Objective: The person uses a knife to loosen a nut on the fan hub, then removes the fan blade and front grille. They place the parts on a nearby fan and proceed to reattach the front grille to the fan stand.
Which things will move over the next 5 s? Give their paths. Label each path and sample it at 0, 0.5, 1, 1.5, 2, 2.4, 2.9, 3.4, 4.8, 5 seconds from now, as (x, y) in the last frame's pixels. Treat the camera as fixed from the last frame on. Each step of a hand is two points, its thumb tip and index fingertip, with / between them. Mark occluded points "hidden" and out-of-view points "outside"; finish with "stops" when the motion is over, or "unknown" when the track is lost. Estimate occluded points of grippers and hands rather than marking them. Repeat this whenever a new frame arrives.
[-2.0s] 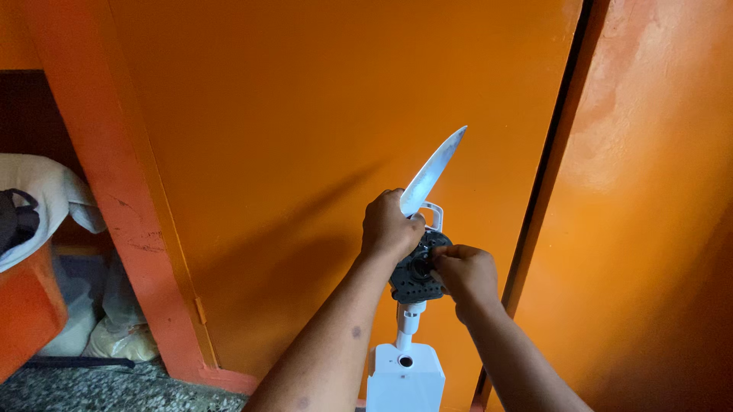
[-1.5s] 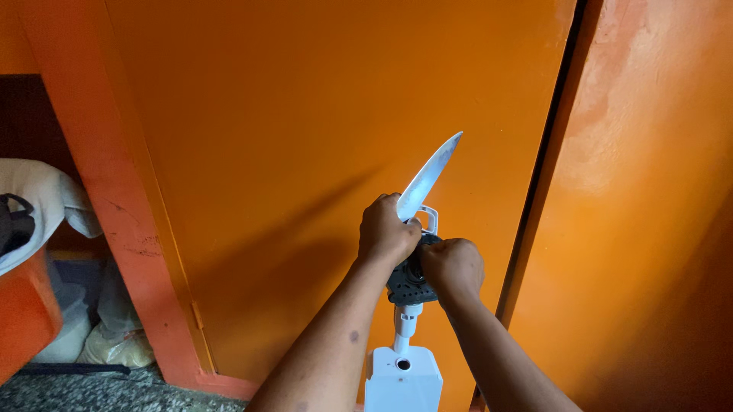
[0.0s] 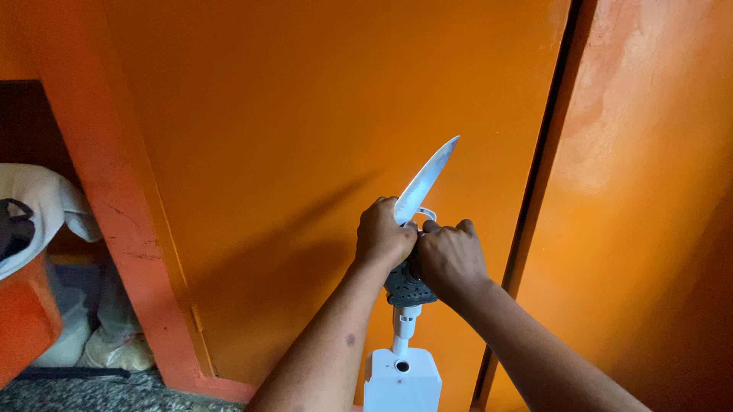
kitchen knife with black handle: (407, 208) (407, 208) (407, 214) (435, 238) (484, 293) (507, 324) (513, 332) (511, 329) (532, 357) (524, 338)
left hand: (411, 225)/(404, 215) (411, 225)/(404, 215) (413, 227)/(409, 226) (428, 219)/(435, 219) (477, 278)/(486, 282) (420, 273)/(439, 289) (419, 277)/(425, 281) (425, 279)/(413, 258) (388, 263)/(393, 263) (381, 267)/(388, 268)
right hand: (421, 262)/(432, 261) (417, 260)/(423, 252) (433, 257)/(433, 255) (452, 319)/(466, 326) (525, 363)/(531, 311) (573, 397)/(551, 342) (579, 399)/(554, 343) (580, 402)/(555, 341) outside/(581, 354) outside/(585, 354)

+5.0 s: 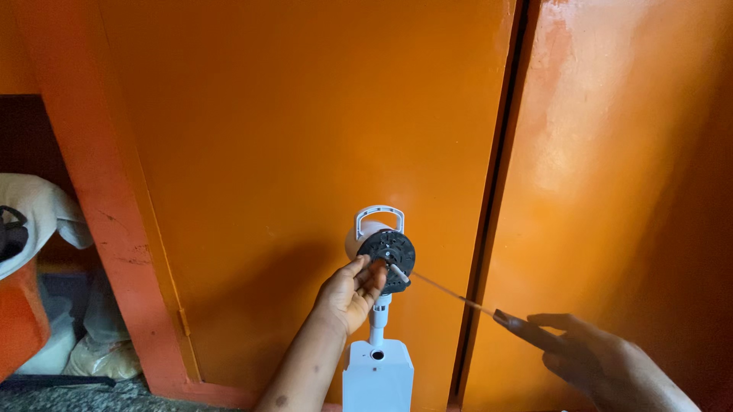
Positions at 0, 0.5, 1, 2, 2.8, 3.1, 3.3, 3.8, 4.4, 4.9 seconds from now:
kitchen knife with black handle: (482, 309) (487, 298) (481, 299) (475, 303) (465, 300) (463, 294) (457, 290) (456, 300) (444, 293) (448, 300)
left hand: (362, 257)/(368, 259) (366, 248)/(379, 249) (363, 245)/(378, 248) (365, 242)/(381, 248) (372, 244)/(381, 249) (372, 245)/(381, 252) (369, 243)/(382, 251) (369, 248)/(383, 250) (393, 269)/(390, 262) (390, 268)/(383, 255)
right hand: (551, 367)/(531, 319) (545, 365)/(530, 322) (541, 362)/(529, 324) (527, 355)/(524, 326) (476, 373)/(495, 320) (508, 365)/(510, 332) (497, 334)/(512, 319) (493, 329)/(508, 319) (486, 355)/(486, 323) (491, 330)/(494, 313)

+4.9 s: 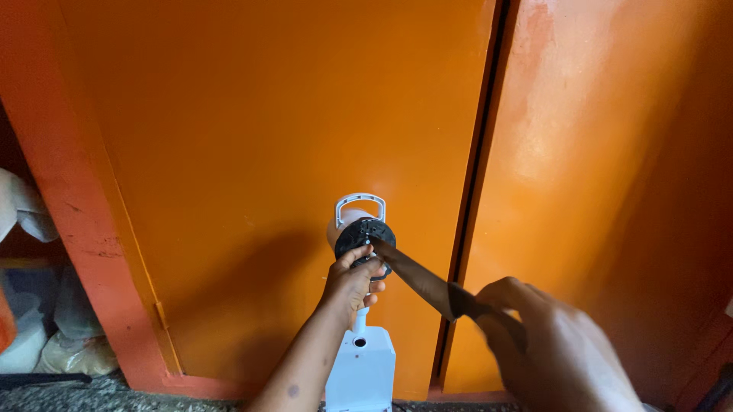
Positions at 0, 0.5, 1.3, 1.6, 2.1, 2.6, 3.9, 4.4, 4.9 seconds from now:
kitchen knife with black handle: (441, 295) (445, 295) (443, 284) (445, 281) (438, 273) (430, 267) (427, 262) (417, 251) (418, 250)
left hand: (380, 262)/(373, 249) (380, 259)/(373, 251) (380, 255)/(371, 250) (396, 257)/(413, 276) (398, 253)/(401, 258) (393, 240)/(406, 257) (399, 248)/(403, 254) (395, 237)/(401, 250) (400, 236)/(405, 240)
right hand: (484, 325)/(488, 307) (506, 351)/(497, 312) (471, 323)/(490, 301) (491, 319)/(495, 311) (490, 350)/(489, 315) (483, 316)/(494, 289) (484, 321)/(509, 292) (455, 296)/(507, 321) (454, 316)/(484, 262)

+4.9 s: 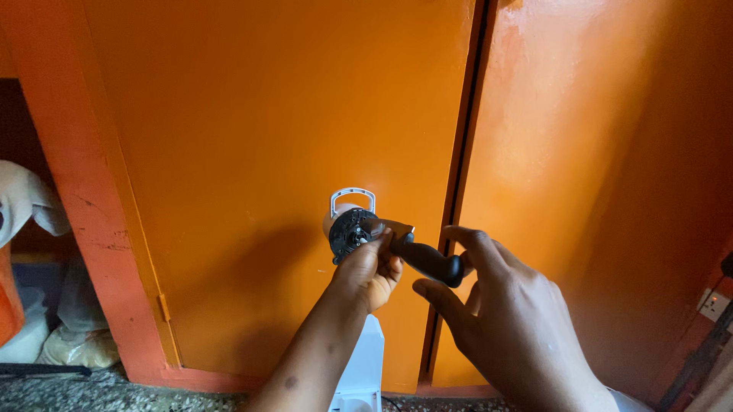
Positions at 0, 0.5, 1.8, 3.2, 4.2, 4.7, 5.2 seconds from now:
kitchen knife with black handle: (401, 239) (405, 249) (399, 244) (408, 233) (400, 215) (403, 213) (409, 200)
left hand: (386, 230)/(391, 234) (380, 228)/(386, 242) (373, 227)/(378, 242) (413, 252)/(414, 224) (418, 249)/(406, 205) (416, 236)/(398, 213) (402, 219)/(408, 193)
right hand: (428, 291)/(456, 245) (434, 288)/(453, 264) (431, 285)/(454, 267) (432, 262)/(439, 232) (416, 204)/(465, 235) (408, 205)/(455, 220) (419, 216)/(421, 179)

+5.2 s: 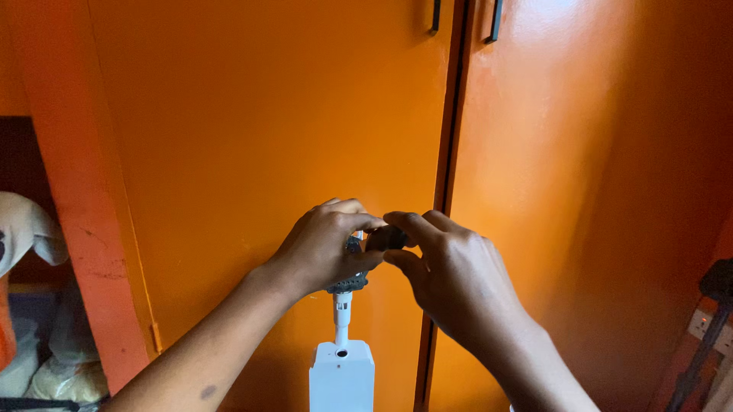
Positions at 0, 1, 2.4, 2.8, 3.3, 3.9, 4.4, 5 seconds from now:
left hand: (378, 256)/(383, 231) (378, 255)/(377, 240) (376, 254)/(383, 233) (367, 256)/(384, 236) (377, 259)/(378, 242) (373, 256)/(377, 247) (384, 253)/(393, 237) (383, 259)/(373, 250)
right hand: (388, 253)/(390, 218) (372, 228)/(410, 232) (373, 241)/(419, 244) (367, 244)/(416, 250) (377, 256)/(394, 247) (372, 228)/(409, 265) (379, 252)/(410, 236) (361, 227)/(403, 250)

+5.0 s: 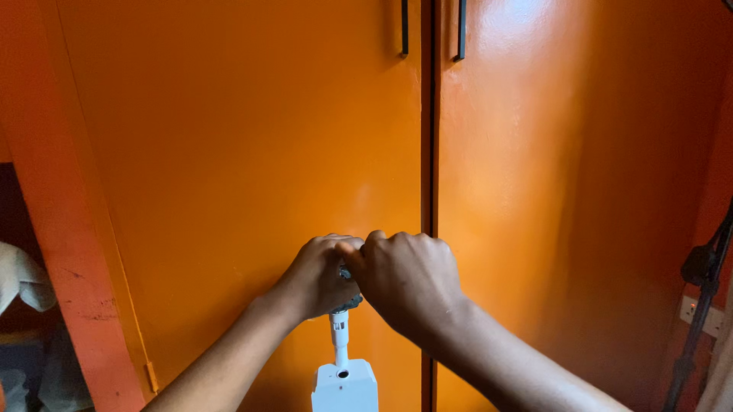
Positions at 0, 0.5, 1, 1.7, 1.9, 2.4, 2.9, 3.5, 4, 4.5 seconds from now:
kitchen knife with black handle: (356, 261) (352, 259) (357, 257) (363, 245) (356, 247) (358, 252) (368, 249) stops
left hand: (367, 282)/(357, 273) (362, 274)/(350, 270) (360, 272)/(364, 275) (369, 264)/(352, 254) (371, 265)/(358, 248) (374, 268)/(373, 247) (373, 276)/(366, 266) (367, 266)/(366, 253) (368, 265)/(375, 243) (363, 270)/(369, 251)
right hand: (342, 253)/(385, 271) (379, 269)/(375, 256) (341, 270)/(388, 270) (341, 250)/(393, 268) (362, 261)/(365, 234) (368, 266)/(382, 249) (358, 258)/(404, 256) (363, 255)/(388, 237) (365, 253)/(398, 245) (350, 253)/(397, 258)

